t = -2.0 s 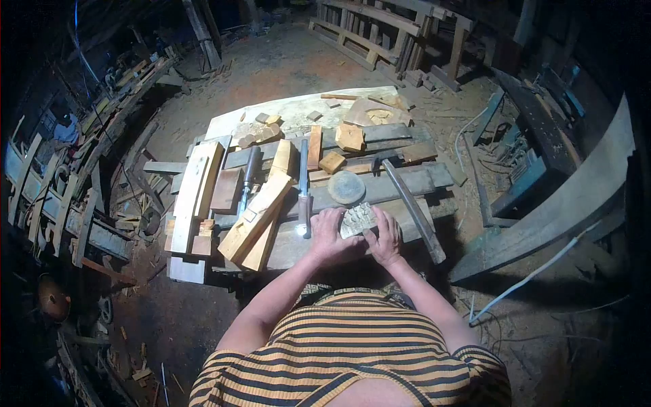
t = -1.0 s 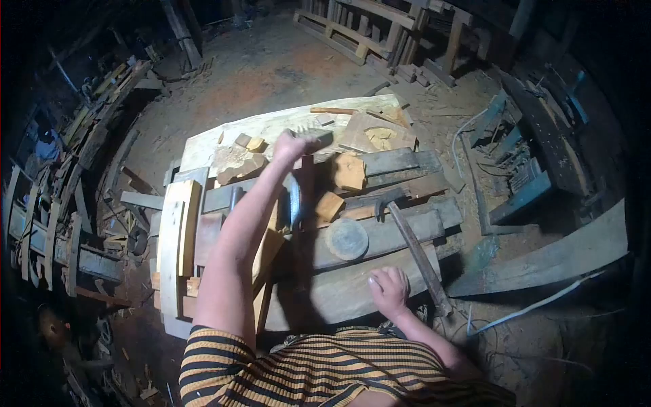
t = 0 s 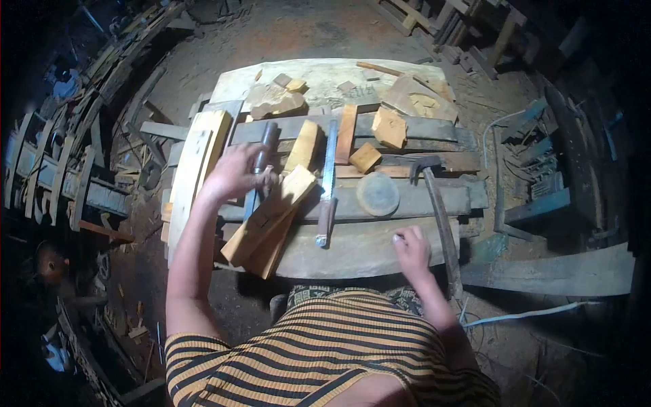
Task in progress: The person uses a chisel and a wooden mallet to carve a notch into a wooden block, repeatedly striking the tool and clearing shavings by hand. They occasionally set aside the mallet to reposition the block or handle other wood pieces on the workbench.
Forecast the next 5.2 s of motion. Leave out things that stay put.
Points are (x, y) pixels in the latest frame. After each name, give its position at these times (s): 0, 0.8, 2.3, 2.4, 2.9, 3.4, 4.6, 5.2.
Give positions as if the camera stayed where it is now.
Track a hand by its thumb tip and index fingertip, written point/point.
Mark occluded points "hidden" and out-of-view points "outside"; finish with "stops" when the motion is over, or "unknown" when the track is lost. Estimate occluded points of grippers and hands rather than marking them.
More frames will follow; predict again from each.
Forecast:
long-handled claw hammer: (441, 219) (445, 202) (443, 191) stops
metal file with wooden handle: (329, 183) (329, 183) (329, 183) (329, 183) (328, 183) (369, 159) (408, 169) (407, 169)
notched wooden block: (269, 216) (268, 213) (270, 214) (269, 214) (270, 214) (271, 212) (325, 217) (327, 219)
plain yellow wooden plank: (274, 247) (274, 247) (274, 247) (274, 247) (274, 247) (274, 247) (274, 247) (274, 219)
left hand: (271, 180)/(264, 147) (276, 228)/(259, 198) (279, 228)/(261, 198) (279, 228)/(261, 198) (279, 228)/(261, 198) (279, 228)/(260, 198) (330, 232)/(311, 198) (286, 247)/(262, 215)
right hand: (397, 239)/(399, 235) (436, 207)/(445, 194) outside/(508, 398) (432, 377)/(444, 358) (318, 229)/(333, 192) (374, 212)/(384, 181) (405, 205)/(415, 184) (402, 205)/(416, 188)

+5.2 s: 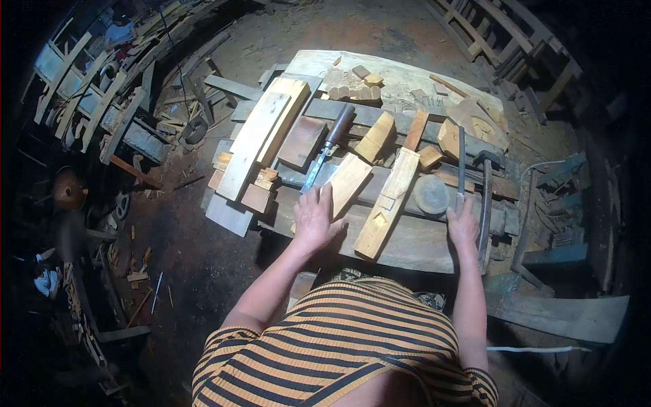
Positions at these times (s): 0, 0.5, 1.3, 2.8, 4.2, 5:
notched wooden block: (388, 203) (388, 203) (388, 203) (388, 203) (368, 210) (363, 211)
plain yellow wooden plank: (337, 191) (296, 179) (337, 200) (304, 132) (302, 138) (302, 138)
chisel with thick wooden handle: (332, 142) (332, 142) (332, 142) (331, 140) (440, 189) (388, 204)
left hand: (342, 221)/(328, 184) (286, 185)/(303, 179) (339, 224)/(318, 182) (305, 151)/(294, 135) (335, 235)/(332, 205) (348, 238)/(332, 193)
right hand: (450, 211)/(465, 199) (451, 211)/(466, 195) (451, 220)/(462, 199) (330, 137)/(332, 123) (471, 161)/(476, 144) (361, 204)/(384, 187)

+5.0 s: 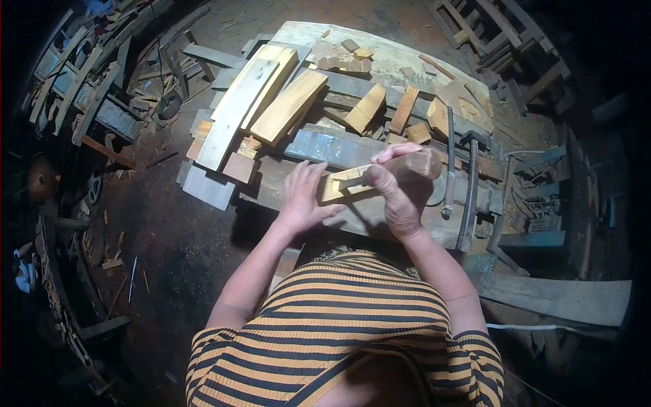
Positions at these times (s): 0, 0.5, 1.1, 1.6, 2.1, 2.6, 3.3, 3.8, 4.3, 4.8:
plain yellow wooden plank: (289, 106) (289, 106) (289, 106) (289, 106) (290, 104) (326, 112) (349, 104) (544, 145) (511, 155) (502, 155)
chisel with thick wooden handle: (392, 171) (395, 177) (356, 159) (373, 199) (357, 196) (353, 195) (372, 198) (376, 173) (391, 179) (396, 182)
left hand: (340, 209)/(324, 161) (400, 189)/(394, 160) (381, 172)/(370, 169) (388, 209)/(380, 192) (377, 209)/(367, 190) (374, 208)/(364, 191) (385, 211)/(379, 191) (389, 186)/(385, 168) (398, 193)/(394, 177) (395, 196)/(402, 179)
right hand: (369, 168)/(392, 151) (410, 191)/(431, 157) (435, 168)/(442, 152) (356, 119)/(343, 93) (280, 136)/(252, 121) (359, 151)/(340, 143) (349, 123)/(351, 104) (502, 235)/(532, 150) (472, 249)/(515, 178) (479, 243)/(519, 162)

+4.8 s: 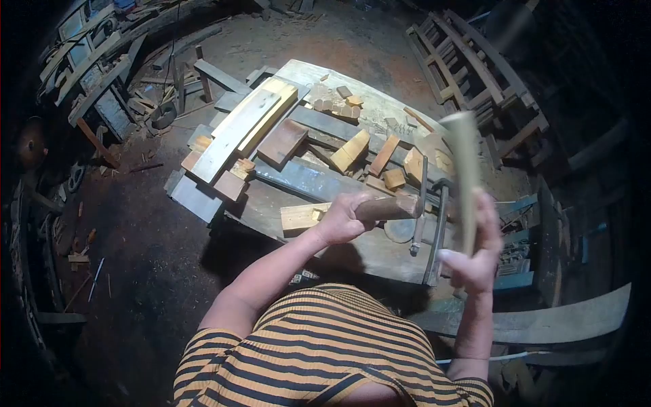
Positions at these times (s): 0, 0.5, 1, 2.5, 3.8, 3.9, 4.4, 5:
plain yellow wooden plank: (465, 188) (522, 222) (433, 209) (297, 63) (382, 227) (379, 230) (511, 214) (467, 202)
chisel with thick wooden handle: (373, 210) (375, 209) (363, 196) (288, 177) (264, 170) (279, 171) (373, 210) (376, 211)
left hand: (371, 224)/(378, 210) (376, 224)/(380, 209) (376, 207)/(375, 193) (313, 181)/(305, 173) (287, 163)/(281, 163) (307, 171)/(300, 171) (382, 218)/(381, 199) (384, 221)/(380, 204)
right hand: (444, 257)/(478, 192) (465, 275)/(506, 217) (420, 269)/(442, 202) (359, 162)/(342, 40) (377, 255)/(393, 219) (375, 258)/(391, 223) (452, 263)/(484, 207) (440, 263)/(475, 205)

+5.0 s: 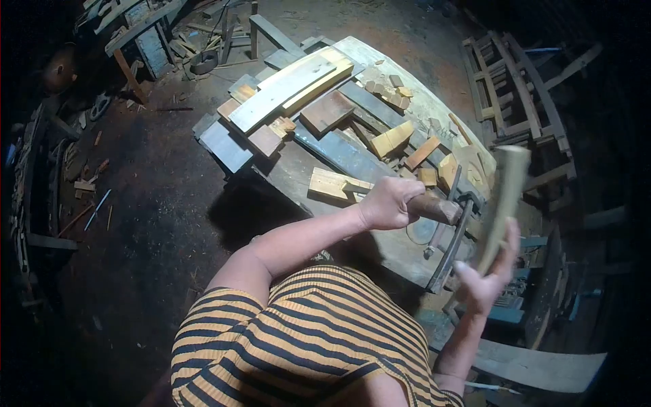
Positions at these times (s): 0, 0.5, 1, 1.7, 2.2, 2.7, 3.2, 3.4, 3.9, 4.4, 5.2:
plain yellow wooden plank: (499, 219) (556, 266) (465, 214) (452, 209) (384, 116) (404, 68) (489, 94) (413, 126) (424, 216) (478, 235) (454, 242)
chisel with thick wooden handle: (412, 202) (414, 201) (414, 202) (328, 127) (344, 153) (353, 139) (356, 138) (362, 141) (406, 216) (413, 216) (412, 211)
left hand: (417, 215)/(418, 197) (418, 215)/(420, 196) (417, 209)/(419, 197) (351, 132)/(345, 133) (373, 145)/(365, 145) (374, 155)/(365, 146) (380, 155)/(371, 148) (384, 154)/(376, 146) (414, 226)/(411, 211) (415, 225)/(414, 212) (415, 218)/(414, 207)
right hand: (465, 269)/(507, 224) (496, 288)/(530, 246) (445, 275)/(491, 231) (426, 259)/(466, 209) (418, 180)/(430, 83) (442, 152)/(445, 66) (447, 152)/(464, 57) (431, 206)/(439, 121) (409, 253)/(430, 219) (445, 289)/(493, 256) (441, 282)/(474, 248)

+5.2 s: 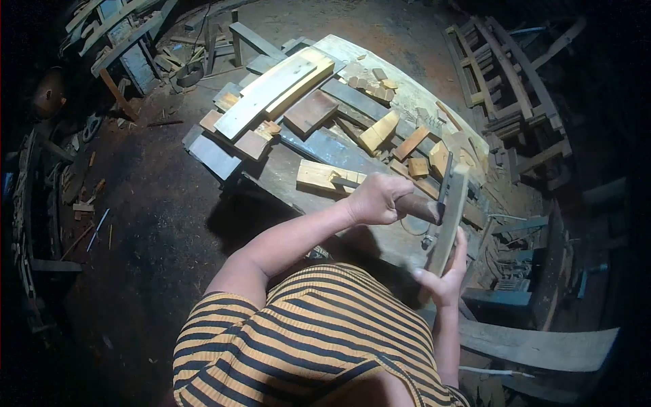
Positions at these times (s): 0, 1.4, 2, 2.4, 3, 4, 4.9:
plain yellow wooden plank: (448, 229) (443, 210) (460, 115) (422, 35) (395, 122) (394, 209) (398, 209)
chisel with thick wooden handle: (402, 201) (308, 124) (342, 140) (349, 142) (364, 154) (338, 148) (371, 163)
left hand: (406, 208)/(403, 197) (330, 131)/(325, 130) (362, 150)/(350, 146) (365, 153)/(366, 137) (376, 165)/(384, 150) (358, 152)/(347, 146) (384, 180)/(382, 168)
right hand: (438, 270)/(470, 233) (419, 258)/(449, 209) (425, 214)/(469, 124) (420, 171)/(448, 51) (424, 205)/(439, 115) (384, 242)/(400, 213) (392, 242)/(410, 211)

